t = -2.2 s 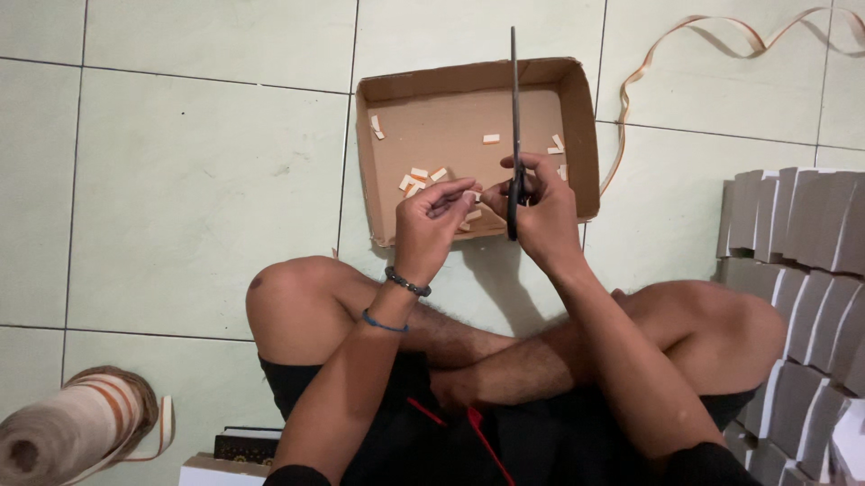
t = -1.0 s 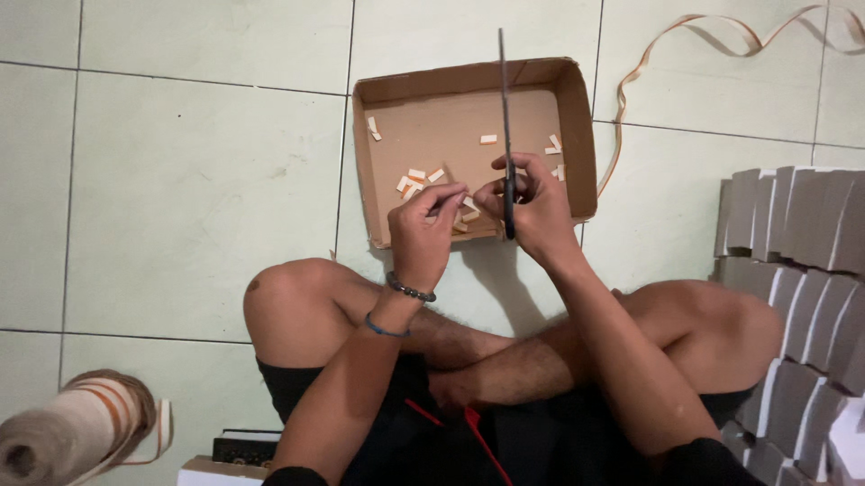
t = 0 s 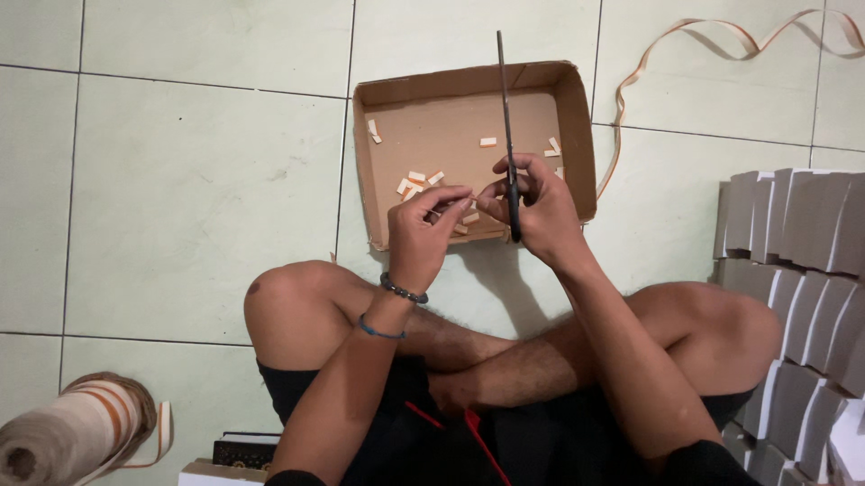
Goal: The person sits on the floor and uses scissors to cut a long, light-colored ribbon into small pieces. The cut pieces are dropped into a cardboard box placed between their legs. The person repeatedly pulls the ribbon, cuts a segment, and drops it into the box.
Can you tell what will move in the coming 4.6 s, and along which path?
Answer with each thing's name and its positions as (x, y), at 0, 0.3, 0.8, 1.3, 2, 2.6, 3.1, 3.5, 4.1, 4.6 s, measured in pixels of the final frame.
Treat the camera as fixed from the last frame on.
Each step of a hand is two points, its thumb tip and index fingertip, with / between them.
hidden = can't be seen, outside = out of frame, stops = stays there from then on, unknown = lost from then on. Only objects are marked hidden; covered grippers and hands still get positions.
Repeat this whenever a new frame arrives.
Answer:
black-handled scissors: (510, 154) (511, 152) (506, 155) (503, 156) (506, 162) (469, 308) (457, 240) stops
left hand: (468, 200)/(470, 188) (468, 200)/(468, 186) (466, 199)/(467, 190) (464, 197)/(467, 190) (457, 193)/(459, 188) (441, 188)/(443, 187) (445, 187)/(444, 182) (443, 184)/(444, 178) (444, 188)/(442, 182) (443, 190)/(442, 186)
right hand: (474, 209)/(490, 171) (475, 209)/(491, 171) (472, 207)/(488, 171) (473, 211)/(488, 171) (480, 203)/(502, 169) (455, 327)/(452, 325) (438, 253)/(433, 254) stops

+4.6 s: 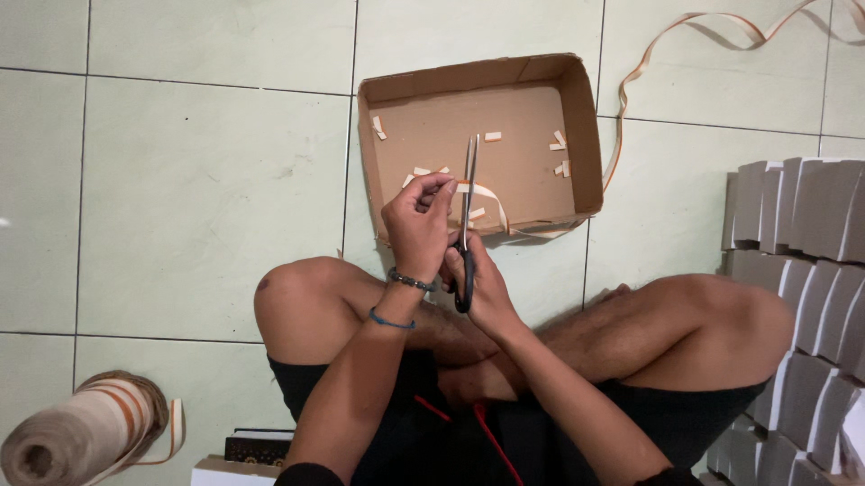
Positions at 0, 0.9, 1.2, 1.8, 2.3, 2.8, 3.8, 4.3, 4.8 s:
black-handled scissors: (464, 229) (465, 226) (475, 223) (543, 185) (517, 198) (512, 199) (766, 155) (843, 78) (591, 179)
long cream ribbon with orange edge: (623, 89) (621, 90) (621, 88) (625, 88) (627, 96) (626, 94) (666, 162) (666, 111) (619, 144)
small cream ribbon piece: hidden (457, 186) (453, 191) (423, 172) (399, 157) stops
left hand: (451, 185)/(449, 180) (447, 184)/(446, 178) (445, 186)/(444, 179) (440, 195)/(420, 152) (492, 237)/(501, 208) (492, 229)/(496, 210) (356, 157)/(357, 157) (443, 177)/(442, 181) (415, 165)/(412, 165)
right hand: (448, 246)/(442, 248) (446, 246)/(443, 246) (453, 246)/(456, 239) (505, 225)/(531, 198) (495, 240)/(510, 206) (500, 242)/(505, 208) (724, 159)/(730, 121) (815, 59)/outside (616, 208)/(608, 173)

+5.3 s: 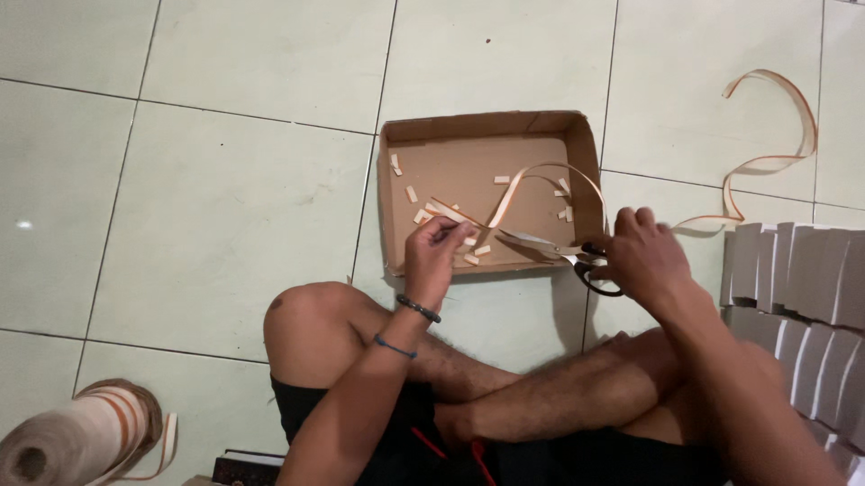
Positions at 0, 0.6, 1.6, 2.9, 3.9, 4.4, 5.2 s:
black-handled scissors: (565, 252) (595, 238) stops
left hand: (471, 223)/(470, 225) (494, 251)/(494, 238) (482, 227)/(468, 210) (481, 229)/(480, 218) stops
right hand: (594, 277)/(597, 244) (493, 232)/(491, 223) (487, 233)/(480, 233) (490, 229)/(487, 216) stops

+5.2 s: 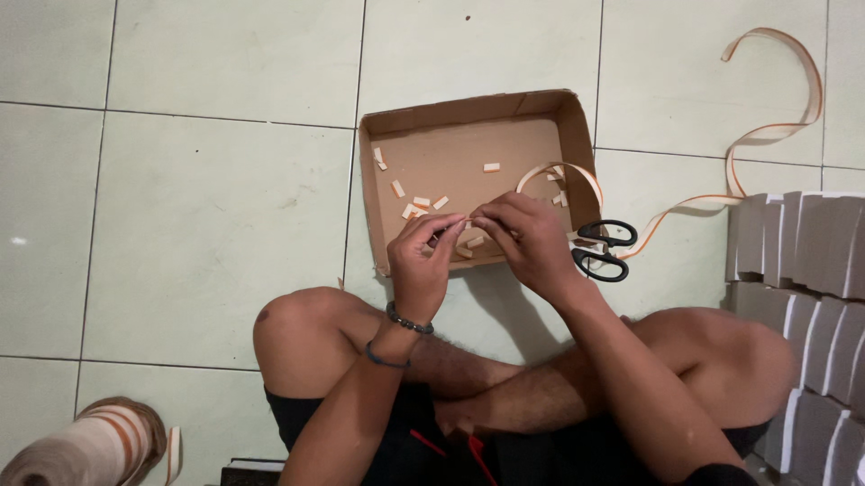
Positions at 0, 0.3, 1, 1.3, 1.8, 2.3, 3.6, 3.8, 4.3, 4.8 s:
black-handled scissors: (570, 240) (570, 240) (570, 240) (570, 240) (552, 248) (559, 254) (461, 271) stops
left hand: (462, 222)/(464, 217) (464, 223)/(466, 215) (465, 222)/(465, 215) (461, 220)/(457, 217) (447, 217)/(447, 212) (442, 217)/(442, 212) (446, 217)/(446, 213) stops
right hand: (477, 217)/(473, 216) (478, 218)/(472, 215) (476, 222)/(471, 218) (491, 218)/(487, 204) (588, 278)/(586, 246) (599, 261)/(588, 233) (451, 288)/(448, 272) (452, 286)/(447, 272) (452, 290)/(449, 276) (447, 291)/(449, 278)

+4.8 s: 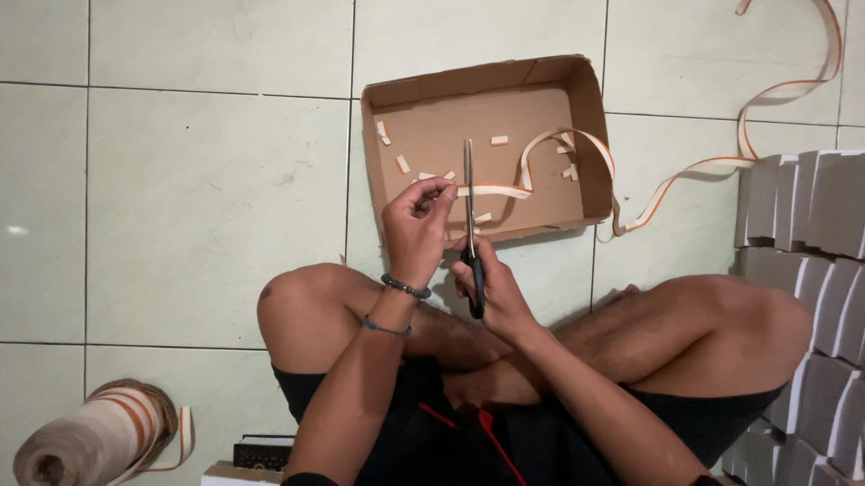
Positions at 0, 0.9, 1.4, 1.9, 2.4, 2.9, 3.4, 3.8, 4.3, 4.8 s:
black-handled scissors: (472, 235) (490, 165) (481, 184) (497, 155) (509, 168) (531, 144) (496, 164) (494, 169) (494, 159) (498, 153)
long cream ribbon with orange edge: (614, 173) (612, 177) (611, 174) (624, 185) (657, 224) (627, 260) stops
small cream ribbon piece: (459, 192) (447, 205) (430, 195) (408, 181) (460, 175) stops
left hand: (453, 190)/(455, 184) (441, 205)/(445, 183) (448, 203)/(456, 198) (402, 184)/(398, 168) (460, 193)/(457, 185) (476, 210)/(477, 185) (468, 200)/(467, 185) (475, 206)/(470, 187) stops
right hand: (453, 263)/(454, 250) (513, 194)/(507, 162) (512, 204)/(495, 174) (514, 188)/(507, 154) (514, 215)/(502, 171) (492, 195)/(508, 159) (493, 218)/(489, 171) (495, 223)/(483, 173) (479, 215)/(479, 161) (482, 206)/(481, 160)

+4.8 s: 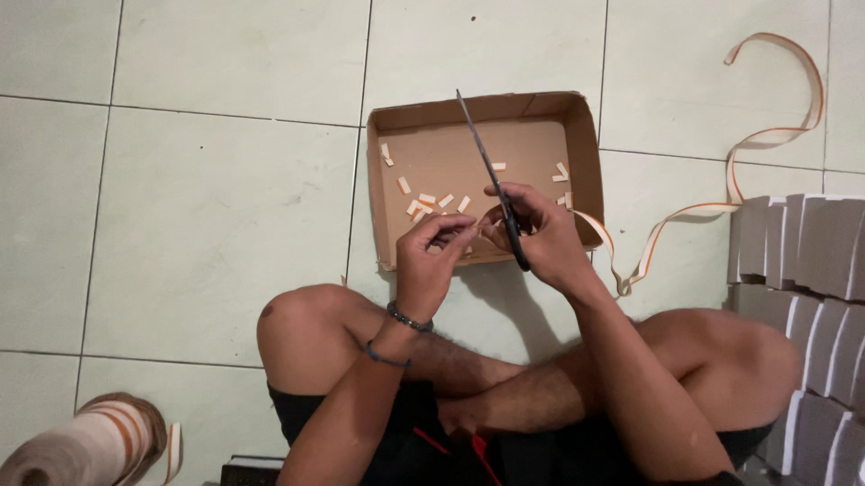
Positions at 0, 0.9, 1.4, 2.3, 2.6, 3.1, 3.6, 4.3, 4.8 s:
black-handled scissors: (499, 190) (502, 188) (505, 184) (504, 192) (500, 195) (503, 194) (510, 186) (506, 188) (593, 215)
left hand: (478, 229)/(475, 218) (474, 226)/(475, 220) (473, 227)/(473, 217) (468, 226)/(470, 220) (468, 226)/(470, 222) (469, 227)/(472, 221) (472, 229)/(471, 218) (470, 229)/(472, 224) (452, 215)/(451, 208)
right hand: (482, 235)/(483, 192) (482, 230)/(487, 188) (482, 229)/(488, 188) (476, 233)/(486, 189) (478, 231)/(487, 192) (479, 229)/(486, 190) (480, 230)/(492, 192) (476, 232)/(487, 191) (529, 279)/(541, 219)

